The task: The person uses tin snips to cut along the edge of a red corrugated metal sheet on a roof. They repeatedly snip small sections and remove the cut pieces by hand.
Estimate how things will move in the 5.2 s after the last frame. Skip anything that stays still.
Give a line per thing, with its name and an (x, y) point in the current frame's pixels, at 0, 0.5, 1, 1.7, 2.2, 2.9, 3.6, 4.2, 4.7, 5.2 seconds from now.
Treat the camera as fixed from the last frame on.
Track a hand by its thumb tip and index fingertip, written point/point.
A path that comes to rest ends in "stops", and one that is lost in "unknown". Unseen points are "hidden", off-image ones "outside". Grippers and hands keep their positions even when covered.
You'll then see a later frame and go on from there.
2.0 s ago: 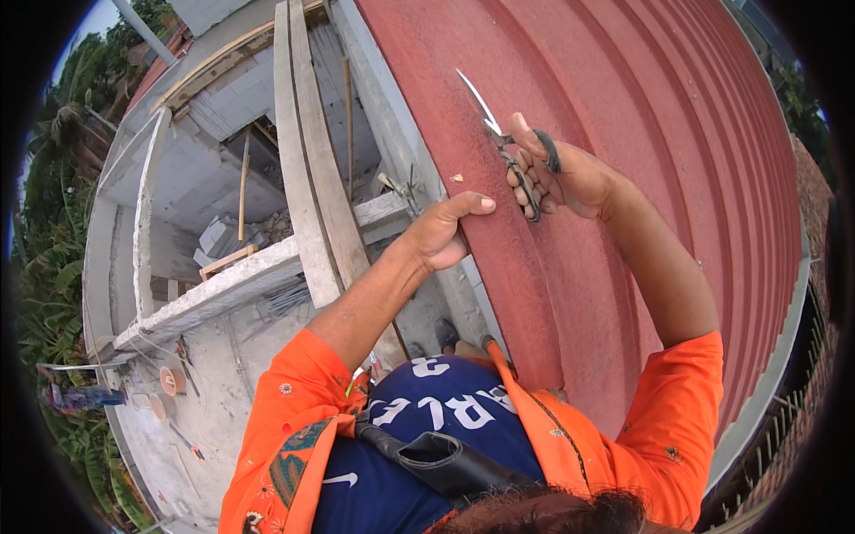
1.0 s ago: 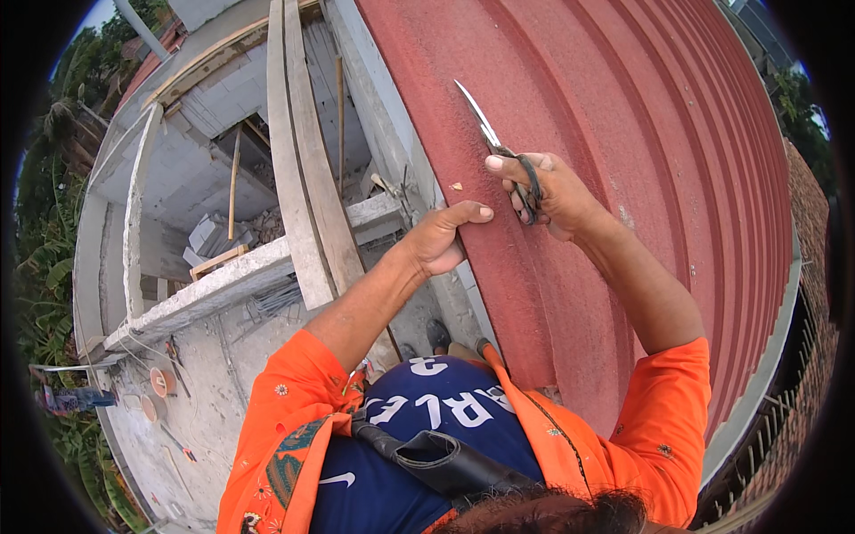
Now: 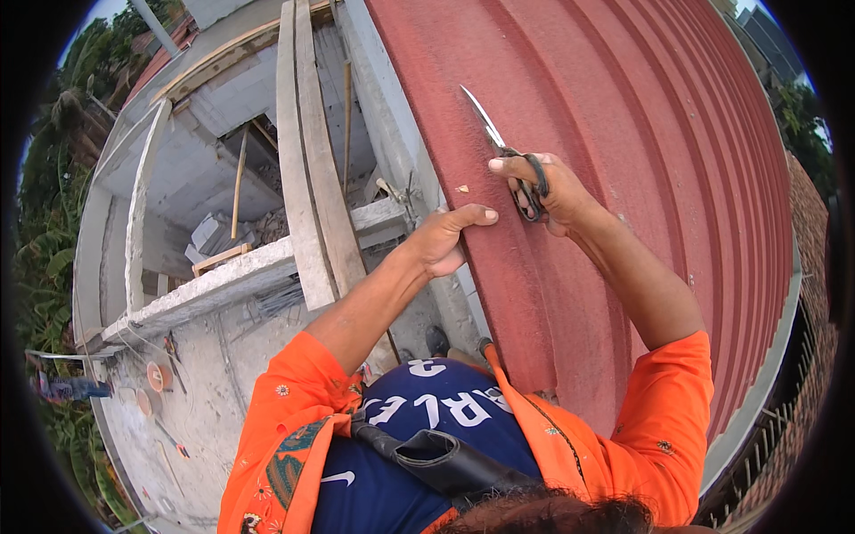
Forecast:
black-handled tin snips: (505, 152) (497, 160) (499, 158) (498, 158) (498, 161) (497, 159) (545, 256) (321, 356) (361, 313) (394, 328)
red metal offcut strip: (516, 299) (506, 296) (504, 289) (507, 289) (502, 290) (501, 290) (494, 295) stops
left hand: (496, 216)/(504, 197) (491, 209)/(488, 198) (478, 154)/(471, 153) (481, 160)/(464, 162) (478, 164)/(469, 160) (477, 165)/(471, 162) (393, 214)/(398, 209) (329, 364)/(349, 364) (369, 343)/(375, 344) (378, 296)/(390, 293)
right hand: (493, 161)/(510, 183) (540, 152)/(525, 179) (496, 166)/(507, 190) (506, 164)/(515, 195) (506, 168)/(512, 195) (505, 165)/(514, 196) (572, 293)/(556, 304) (340, 389)/(334, 369) (344, 360)/(352, 327) (363, 358)/(384, 352)

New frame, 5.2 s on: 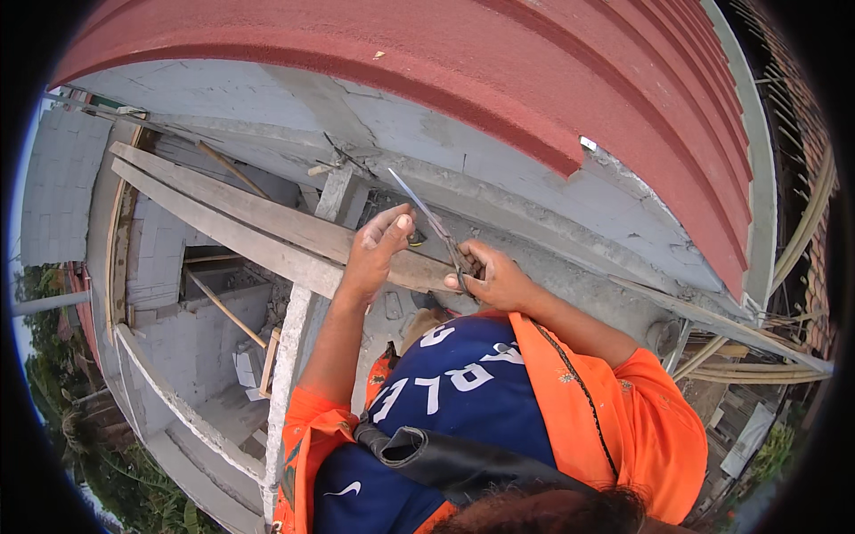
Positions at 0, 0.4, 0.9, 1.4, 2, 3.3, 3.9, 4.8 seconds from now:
black-handled tin snips: (442, 234) (551, 235) (661, 142) (625, 100) (384, 5) outside outside (387, 41)
left hand: (404, 216)/(410, 212) (460, 194)/(454, 140) (490, 146)/(507, 108) (498, 133)/(511, 103) (400, 331)/(381, 325) (324, 410)/(332, 413) (276, 386)/(285, 387) (143, 199)/(145, 174)
right hand: (446, 282)/(455, 262) (533, 293)/(542, 262) (663, 185)/(637, 165) (648, 142)/(606, 131) (381, 53)/(413, 10) (374, 41)/(420, 6) (373, 37)/(430, 8) (350, 78)/(406, 62)

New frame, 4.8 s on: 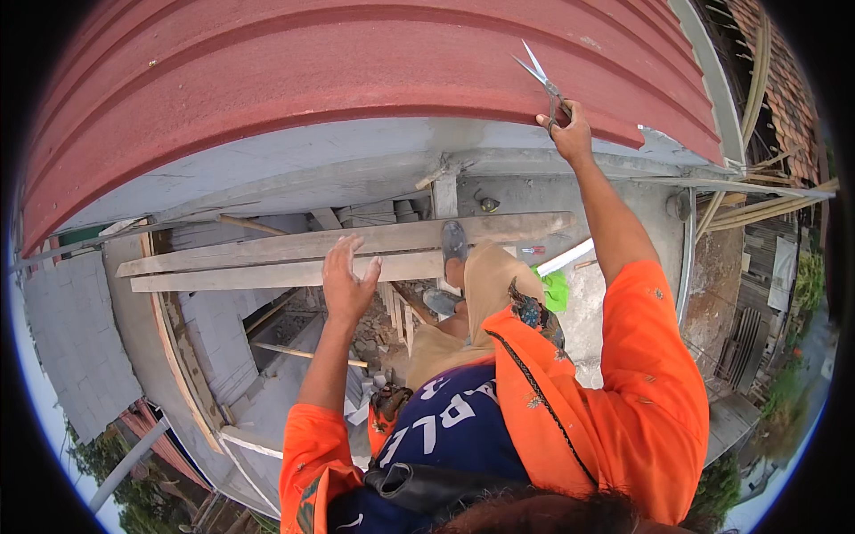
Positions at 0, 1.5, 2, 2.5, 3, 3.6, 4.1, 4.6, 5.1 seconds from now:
black-handled tin snips: (553, 92) (527, 167) (530, 157) (533, 162) (536, 150) (540, 139) (548, 128) (554, 112) (557, 107)
left hand: (375, 263)/(360, 240) (485, 122)/(504, 89) (482, 131)/(503, 92) (480, 135)/(500, 93) (480, 135)/(501, 93) (482, 135)/(501, 94) (486, 129)/(500, 93) (501, 114)/(511, 93) (507, 108)/(516, 90)
right hand: (541, 119)/(565, 104) (525, 186)/(516, 192) (525, 172)/(520, 182) (523, 181)/(530, 195) (526, 161)/(528, 181) (530, 147)/(534, 171) (543, 132)/(543, 157) (555, 107)/(554, 139) (557, 104)/(556, 139)

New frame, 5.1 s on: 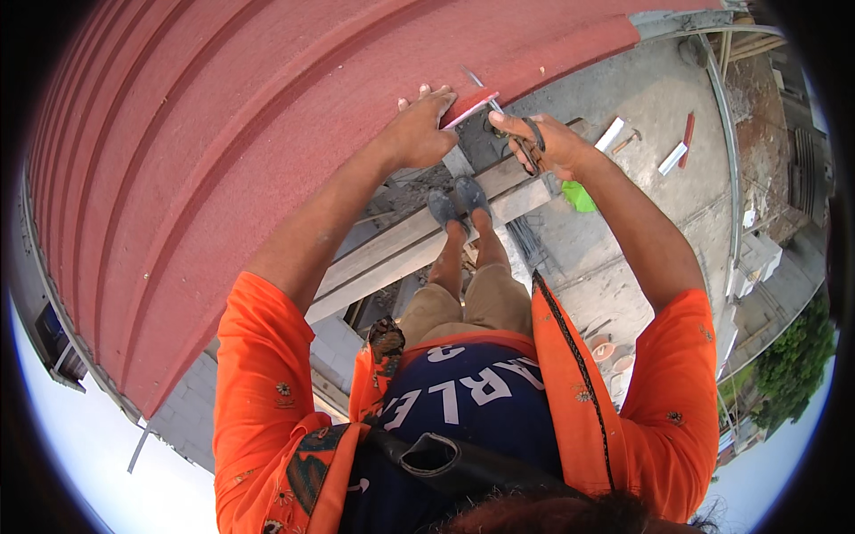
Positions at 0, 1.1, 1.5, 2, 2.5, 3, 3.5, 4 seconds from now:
black-handled tin snips: (497, 109) (494, 110) (493, 112) (491, 118) (491, 119) (529, 212) (537, 288) (526, 278)
red metal offcut strip: (565, 53) (565, 53) (565, 53) (565, 53) (565, 53) (511, 93) (492, 109) (495, 130)
left hand: (446, 136)/(448, 92) (449, 132)/(451, 91) (448, 134)/(449, 90) (448, 135)/(448, 91) (444, 139)/(444, 93) (461, 162)/(469, 115) (481, 119)/(452, 110) (467, 180)/(457, 175)
right hand: (493, 114)/(513, 145) (486, 123)/(506, 144) (485, 124)/(506, 144) (480, 132)/(497, 145) (491, 134)/(500, 154) (509, 214)/(512, 225) (523, 283)/(521, 294) (512, 280)/(513, 298)

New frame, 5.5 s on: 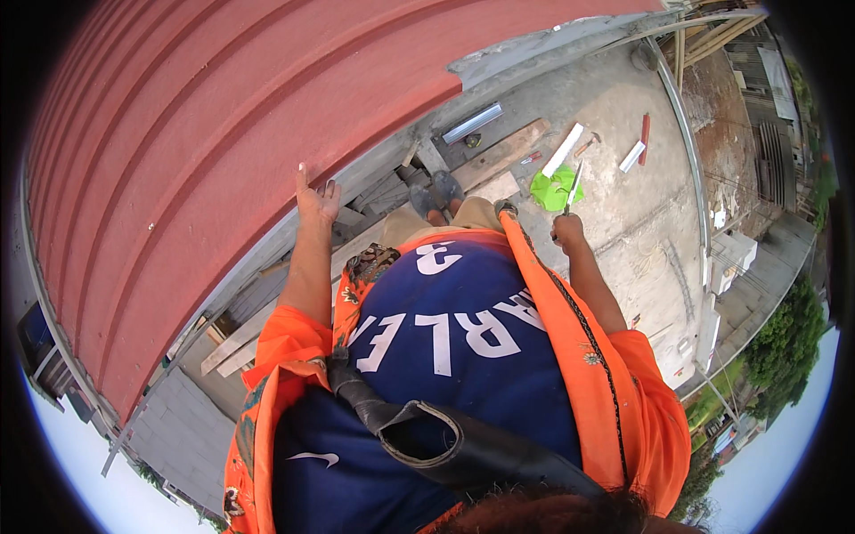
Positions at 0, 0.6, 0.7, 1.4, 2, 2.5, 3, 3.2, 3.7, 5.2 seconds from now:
black-handled tin snips: (570, 199) (537, 210) (537, 199) (537, 110) (406, 51) (392, 67) (389, 52) (386, 48) (389, 50) (471, 52)
left hand: (300, 162)/(309, 173) (301, 169)/(313, 168) (304, 167)/(316, 171) (310, 163)/(323, 168) (313, 179)/(316, 183) (309, 190)/(326, 199) (308, 170)/(324, 172) (306, 165)/(326, 168) (306, 169)/(329, 171) (440, 82)/(445, 86)
right hand: (554, 217)/(553, 221) (532, 234)/(531, 235) (532, 225)/(532, 226) (544, 138)/(542, 130) (423, 54)/(418, 50) (414, 62)/(414, 64) (413, 54)/(412, 56) (412, 50)/(411, 53) (413, 50)/(410, 53) (503, 50)/(504, 55)

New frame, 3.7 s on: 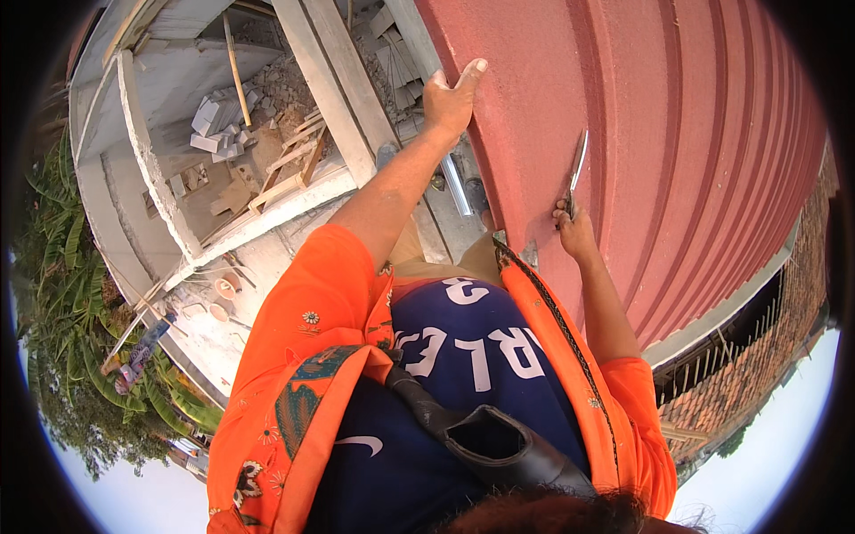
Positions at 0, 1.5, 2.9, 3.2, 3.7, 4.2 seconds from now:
black-handled tin snips: (570, 187) (537, 261) (535, 252) (537, 252) (538, 252) (537, 244)
left hand: (483, 65)/(464, 84) (520, 233)/(513, 228) stops
right hand: (560, 210)/(558, 204) (531, 294)/(526, 287) (537, 275)/(532, 268) (538, 270)/(534, 264) (540, 272)/(537, 267) (540, 266)/(538, 262)

